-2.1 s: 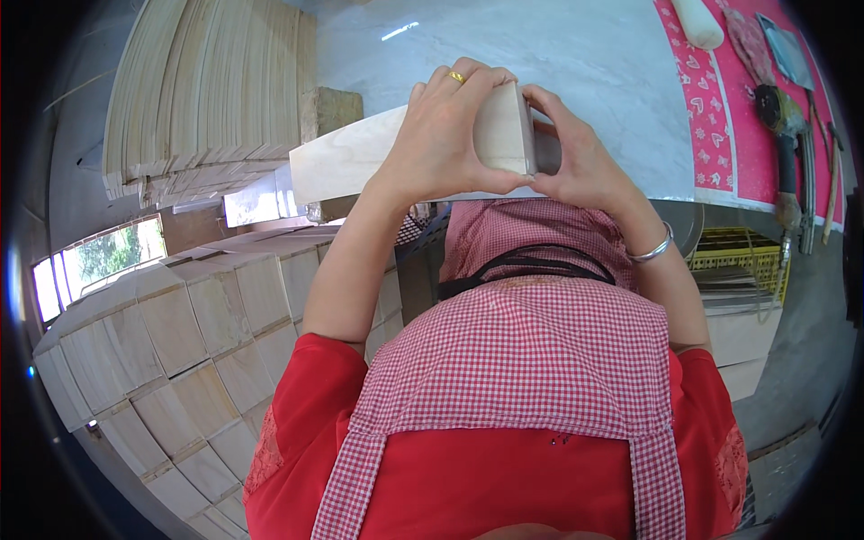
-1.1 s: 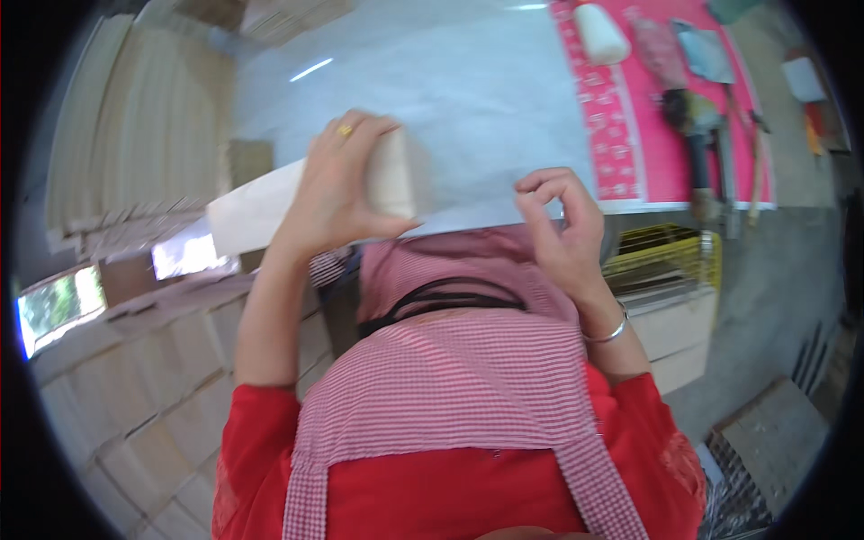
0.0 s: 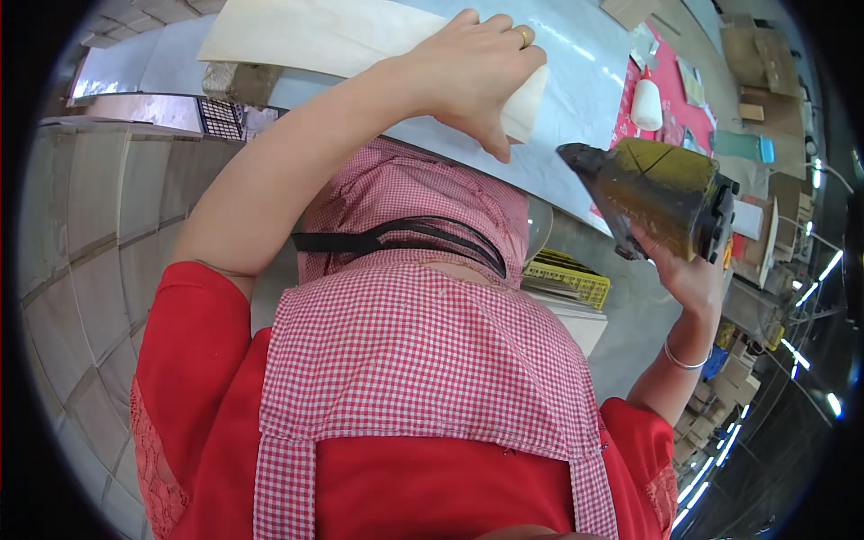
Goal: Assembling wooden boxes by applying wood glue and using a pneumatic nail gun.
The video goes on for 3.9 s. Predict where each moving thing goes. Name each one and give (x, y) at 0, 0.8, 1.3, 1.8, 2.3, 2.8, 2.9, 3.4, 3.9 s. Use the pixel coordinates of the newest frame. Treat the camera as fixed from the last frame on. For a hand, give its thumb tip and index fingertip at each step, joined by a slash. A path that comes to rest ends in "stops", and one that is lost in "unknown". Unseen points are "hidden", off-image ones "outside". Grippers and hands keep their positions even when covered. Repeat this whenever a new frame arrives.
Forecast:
long pale wooden plank: (371, 38) (368, 39) (368, 45) (365, 47) (378, 45) (378, 45) (378, 45) (384, 64) outside
yellow and black pneumatic nail gun: (655, 196) (642, 172) (663, 118) (651, 97) (686, 134) (679, 199) (667, 199) (654, 195) (660, 203)
left hand: (491, 138)/(530, 63) (506, 137)/(535, 70) (502, 146)/(517, 71) (502, 148)/(517, 74) (529, 126)/(533, 56) (688, 433)/(739, 359) (646, 347)/(692, 273) (365, 41)/(350, 12) outside
right hand: (639, 229)/(657, 195) (628, 225)/(639, 178) (645, 167)/(655, 130) (635, 144)/(651, 114) (659, 160)/(670, 140) (659, 225)/(682, 213) (653, 224)/(677, 213) (639, 208)/(669, 205) (595, 19)/(636, 29)

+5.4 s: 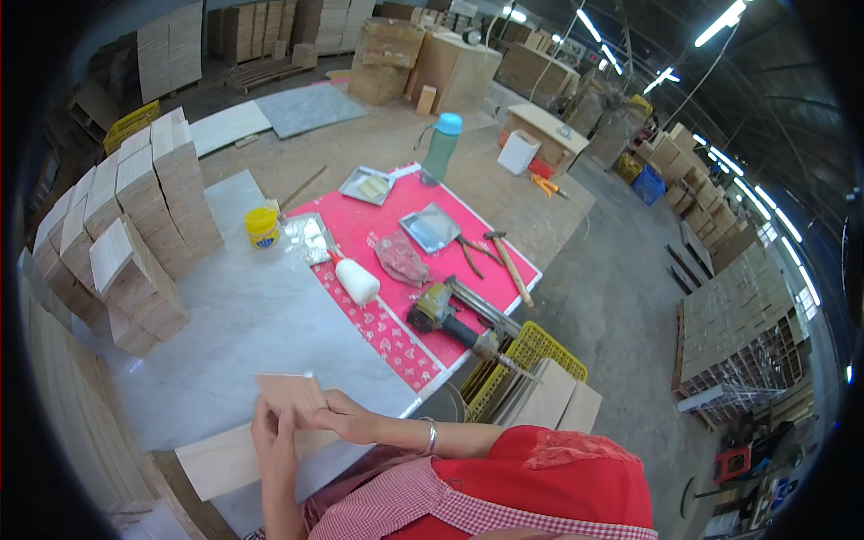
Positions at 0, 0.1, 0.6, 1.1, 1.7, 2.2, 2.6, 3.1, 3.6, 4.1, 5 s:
long pale wooden plank: (247, 455) (247, 455) (273, 439) (272, 449) (271, 451) (268, 448) (267, 448) (261, 450) (261, 451) (260, 450) (267, 449)
small square wooden end piece: (292, 397) (314, 393) (397, 359) (373, 378) (346, 395) (345, 396) (345, 394) (345, 395) (346, 397) (344, 397) hidden
left hand: (287, 414)/(278, 394) (313, 404)/(312, 394) (359, 398)/(332, 370) (359, 421)/(326, 371) (359, 427)/(324, 374) (356, 425)/(320, 371) (354, 425)/(319, 372) (352, 426)/(317, 373) (353, 428)/(319, 375) (351, 427)/(316, 374) (356, 418)/(320, 372)
right hand: (309, 415)/(285, 393) (328, 412)/(314, 398) (395, 376)/(388, 375) (372, 395)/(370, 378) (346, 418)/(333, 373) (349, 418)/(333, 374) (351, 423)/(339, 375) (374, 455)/(362, 404) (370, 439)/(361, 381) (363, 412)/(351, 352) (403, 251)/(420, 232)

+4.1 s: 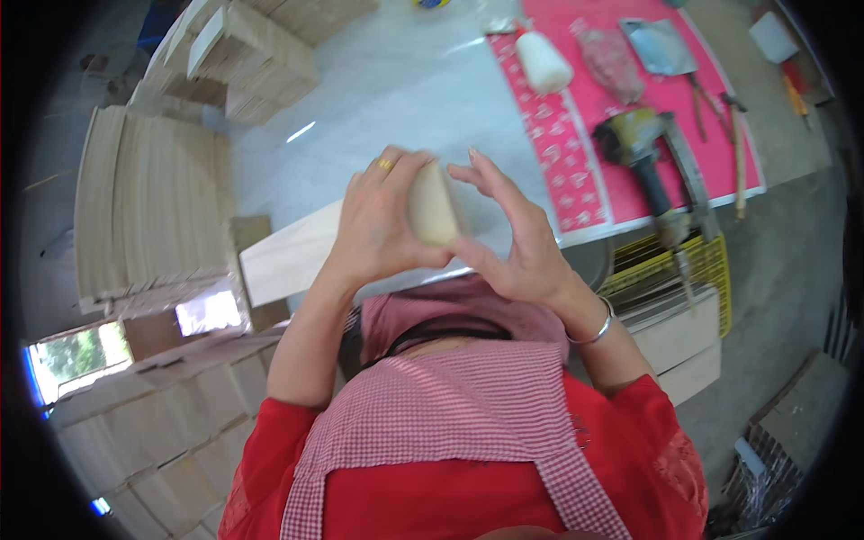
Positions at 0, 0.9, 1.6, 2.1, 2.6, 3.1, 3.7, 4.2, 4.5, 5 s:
long pale wooden plank: (331, 236) (341, 236) (335, 227) (336, 225) (336, 223) (342, 225) (334, 228) (350, 243) (349, 245) (377, 246)
small square wooden end piece: hidden hidden (283, 296) (284, 296) (283, 296) (285, 296) (282, 298) (271, 272) (264, 253) (292, 265)
small square wooden end piece: (455, 202) hidden hidden hidden hidden hidden (464, 238) (439, 194) (418, 159) (467, 195)
yellow and black pneumatic nail gun: (637, 148) (637, 148) (654, 118) (553, 200) (548, 183) (504, 105) (557, 82) (672, 114) (650, 123) (654, 137)
white glue bottle with red nozzle: (543, 62) (543, 62) (543, 62) (543, 62) (543, 62) (543, 62) (543, 62) (543, 62) (543, 62) (563, 51)
left hand: (449, 243)/(431, 162) (461, 235)/(438, 161) (473, 222)/(447, 144) (474, 221)/(450, 148) (475, 220)/(444, 153) (476, 226)/(438, 167) (452, 215)/(406, 158) (336, 228)/(326, 210) (369, 246)/(364, 232) (423, 247)/(396, 204)
right hand: (466, 233)/(483, 145) (609, 58)/(636, 46) (663, 176)/(677, 160) (583, 257)/(576, 196) (580, 241)/(571, 180) (535, 156)/(540, 105) (580, 133)/(587, 93) (685, 156)/(696, 115) (652, 126)/(668, 97) (556, 57)/(585, 41)

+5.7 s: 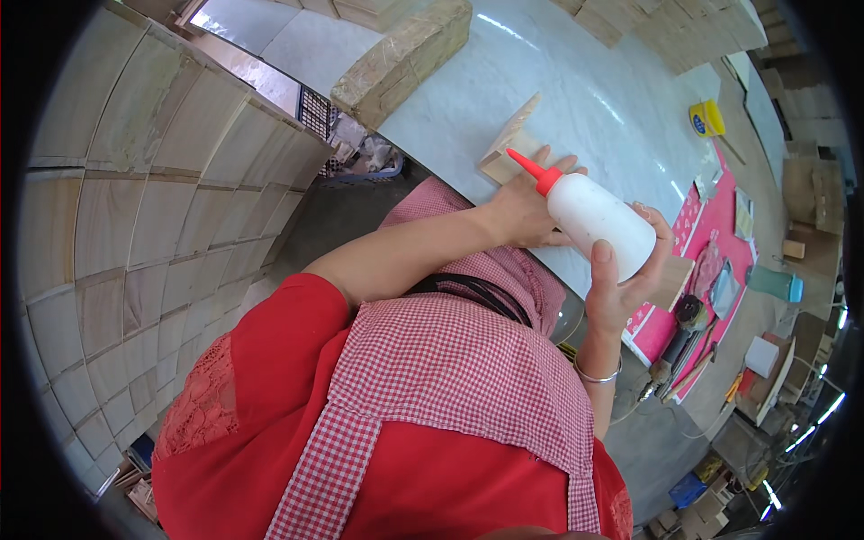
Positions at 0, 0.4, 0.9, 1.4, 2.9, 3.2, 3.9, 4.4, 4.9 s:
long pale wooden plank: (574, 246) (574, 246) (574, 246) (580, 192) (570, 197) stops
small square wooden end piece: (510, 138) (510, 138) (510, 138) (489, 94) stops
small square wooden end piece: (671, 282) (671, 282) (671, 282) (650, 255) (649, 263) stops
white glue bottle with red nozzle: (598, 223) (593, 210) (617, 160) (703, 261) (714, 313) (711, 255) (700, 231) stops
left hand: (574, 239)/(587, 190) (573, 236)/(593, 195) (570, 243)/(591, 195) (536, 207)/(565, 165) (512, 178)/(543, 139) (523, 209)/(554, 164) unknown
right hand: (598, 240)/(644, 207) (589, 227)/(638, 196) (607, 174)/(654, 158) (700, 284)/(714, 265) (699, 308)/(717, 305) (689, 250)/(707, 262) (693, 267)/(701, 274) (724, 258)/(724, 246) (708, 262)/(712, 242)

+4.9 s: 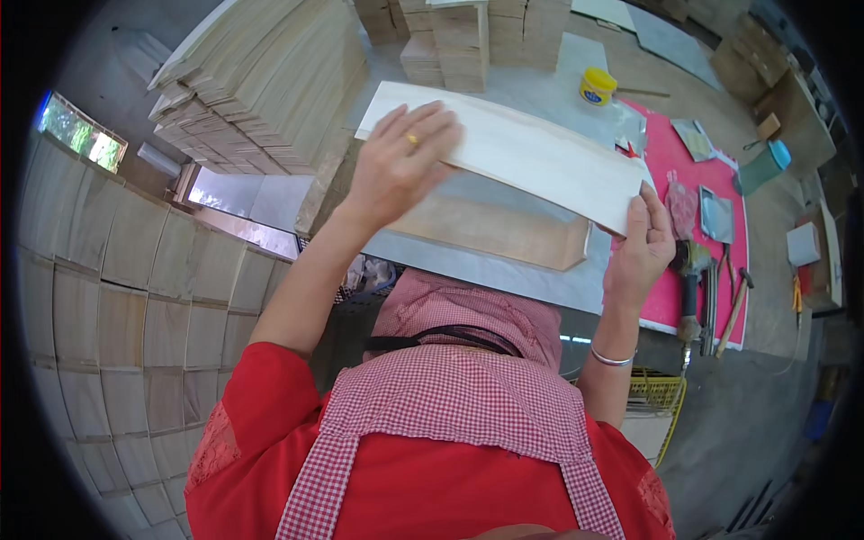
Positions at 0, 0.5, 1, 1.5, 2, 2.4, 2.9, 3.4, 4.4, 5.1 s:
long pale wooden plank: (473, 227) (473, 227) (543, 242) hidden hidden hidden hidden hidden (421, 237) (421, 237)
small square wooden end piece: (377, 191) (377, 191) (376, 163) hidden hidden hidden hidden hidden hidden hidden
small square wooden end piece: (575, 243) (570, 240) (567, 238) (534, 239) (535, 238) (534, 240) (541, 233) (542, 232) hidden hidden
long pale wooden plank: (510, 148) (461, 177) (421, 207) (438, 204) (440, 202) (442, 203) (442, 200) (442, 202) (441, 194) (442, 191)
yellow and black pneumatic nail gun: (693, 270) (693, 270) (693, 270) (693, 270) (693, 270) (693, 270) (693, 270) (693, 270) (676, 251) (648, 247)
left hand: (454, 165)/(462, 125) (574, 254)/(591, 180) (521, 260)/(538, 188) (520, 262)/(546, 196) (521, 262)/(547, 196) (522, 263)/(546, 196) (524, 263)/(546, 195) (524, 260)/(545, 194) (540, 253)/(552, 193) (547, 254)/(549, 197)
right hand: (635, 200)/(633, 181) (616, 230)/(625, 199) (546, 274)/(572, 211) (523, 272)/(546, 208) (521, 272)/(547, 210) (520, 274)/(546, 210) (522, 277)/(545, 251) (546, 275)/(570, 248) (666, 282)/(679, 270) (633, 289)/(644, 252)

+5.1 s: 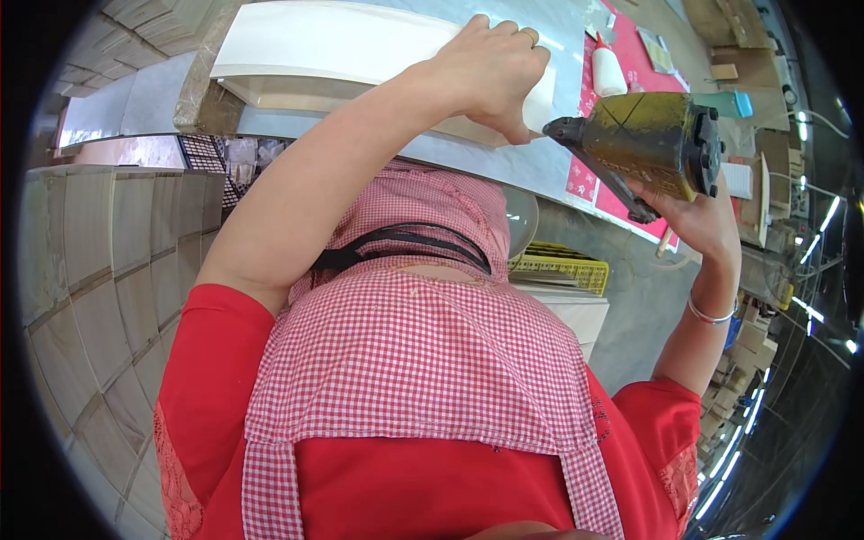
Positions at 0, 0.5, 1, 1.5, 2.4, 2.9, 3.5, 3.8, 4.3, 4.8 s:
long pale wooden plank: (378, 45) (377, 50) (378, 51) (390, 56) (390, 56) (533, 98) (536, 105) (531, 105) stops
yellow and black pneumatic nail gun: (641, 146) (644, 94) (639, 81) (678, 131) (684, 130) (629, 72) (603, 51) (602, 45) (604, 41) (577, 3)
left hand: (517, 129)/(524, 65) (520, 131)/(517, 70) (517, 133)/(515, 71) (411, 158)/(399, 124) (409, 17)/(429, 26) (461, 35)/(444, 54) (455, 55)/(457, 43) (453, 131)/(456, 29) (456, 128)/(461, 36) (455, 129)/(460, 35)
right hand: (631, 188)/(643, 151) (635, 130)/(649, 102) (632, 116)/(642, 90) (665, 166)/(677, 139) (675, 171)/(689, 136) (636, 122)/(630, 77) (603, 104)/(597, 62) (602, 102)/(597, 58) (603, 89)/(596, 44) (570, 46)/(569, 10)

